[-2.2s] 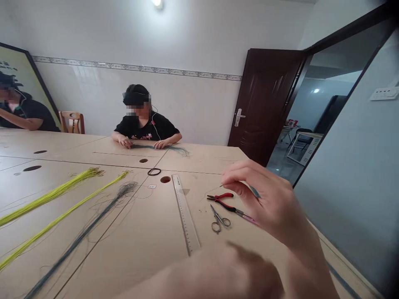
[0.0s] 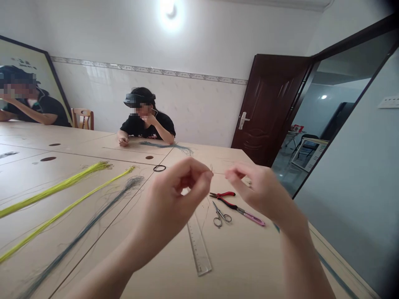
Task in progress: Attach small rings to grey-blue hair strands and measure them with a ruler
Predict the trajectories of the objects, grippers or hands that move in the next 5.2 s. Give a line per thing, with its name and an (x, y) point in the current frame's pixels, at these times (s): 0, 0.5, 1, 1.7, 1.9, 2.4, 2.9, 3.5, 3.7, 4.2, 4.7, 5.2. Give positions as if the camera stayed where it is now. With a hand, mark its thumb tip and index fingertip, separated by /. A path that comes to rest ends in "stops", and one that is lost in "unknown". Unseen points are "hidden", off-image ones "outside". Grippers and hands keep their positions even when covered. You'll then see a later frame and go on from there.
clear plastic ruler: (191, 221) (190, 221) (187, 283) (189, 277) (190, 276) outside (291, 219) (325, 207) (321, 203) (313, 192) stops
small metal ring with grey-blue hair strand: (211, 169) hidden hidden (115, 120) (123, 123) (148, 128) (183, 151) (201, 171) (206, 173) (218, 184) (219, 186) (220, 187)
right hand: (224, 176)/(231, 189) (193, 235)/(200, 232) (172, 296)/(180, 270) outside outside outside outside/(259, 285) (271, 188)/(296, 180) unknown

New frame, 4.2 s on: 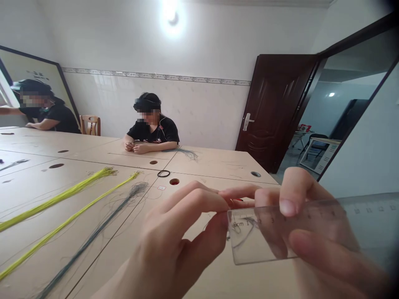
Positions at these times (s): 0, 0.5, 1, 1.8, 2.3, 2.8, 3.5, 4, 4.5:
clear plastic ruler: (352, 223) (353, 226) (353, 228) hidden hidden hidden hidden (226, 210) (201, 208)
small metal ring with grey-blue hair strand: (229, 206) (230, 208) (232, 211) (232, 213) (232, 212) (233, 211) (233, 211) (217, 197) (202, 185)
left hand: (220, 214)/(229, 221) (218, 214)/(232, 221) (217, 220)/(231, 225) (222, 219)/(237, 228) (219, 222)/(237, 232) (221, 222)/(238, 233) (214, 219)/(229, 229) unknown

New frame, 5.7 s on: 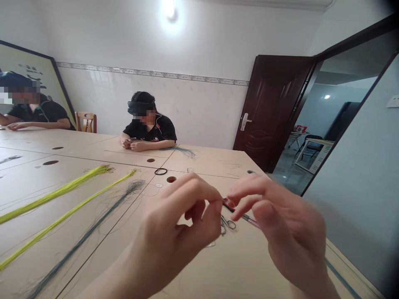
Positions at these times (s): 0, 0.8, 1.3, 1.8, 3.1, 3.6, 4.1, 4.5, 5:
small metal ring with grey-blue hair strand: (223, 201) (229, 207) (231, 211) (233, 214) (234, 215) (234, 216) stops
left hand: (207, 202)/(216, 214) (217, 208)/(226, 219) (217, 212)/(229, 223) (218, 212)/(234, 222) (218, 216)/(230, 227) (216, 214)/(229, 227) stops
right hand: (249, 201)/(232, 204) (234, 210)/(230, 214) (238, 213)/(235, 223) (240, 217)/(241, 227) (241, 217)/(236, 220) (239, 215)/(233, 219) (238, 221)/(234, 225) (240, 216)/(233, 217) (239, 218)/(233, 223)

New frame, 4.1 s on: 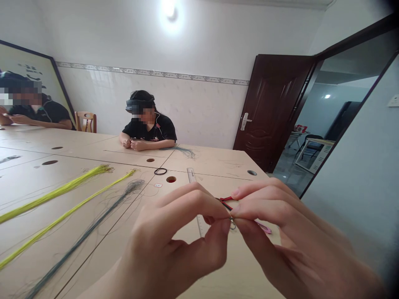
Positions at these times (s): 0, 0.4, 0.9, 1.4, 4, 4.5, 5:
small metal ring with grey-blue hair strand: (232, 218) (231, 217) (230, 216) (225, 204) hidden hidden hidden
left hand: (214, 213)/(227, 226) (213, 216)/(228, 230) (212, 214)/(228, 228) (216, 196)/(214, 216) unknown
right hand: (237, 223)/(233, 227) (239, 218)/(231, 219) (238, 220)/(231, 225) (231, 224)/(231, 213) (278, 221)/(274, 218) (293, 256)/(285, 240) (305, 289)/(293, 262)

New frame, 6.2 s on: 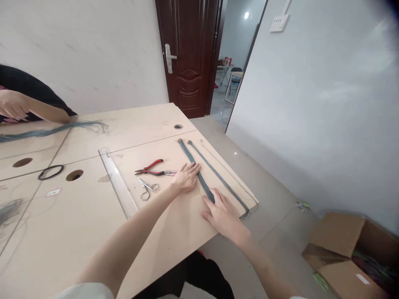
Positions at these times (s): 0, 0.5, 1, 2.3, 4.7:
left hand: (198, 179)/(202, 170) (199, 179)/(202, 170) (199, 179)/(202, 169) (196, 209)/(204, 194) (197, 214)/(199, 205)
right hand: (203, 212)/(203, 197) (202, 215)/(201, 197) (200, 201)/(203, 190) (214, 194)/(220, 191) unknown

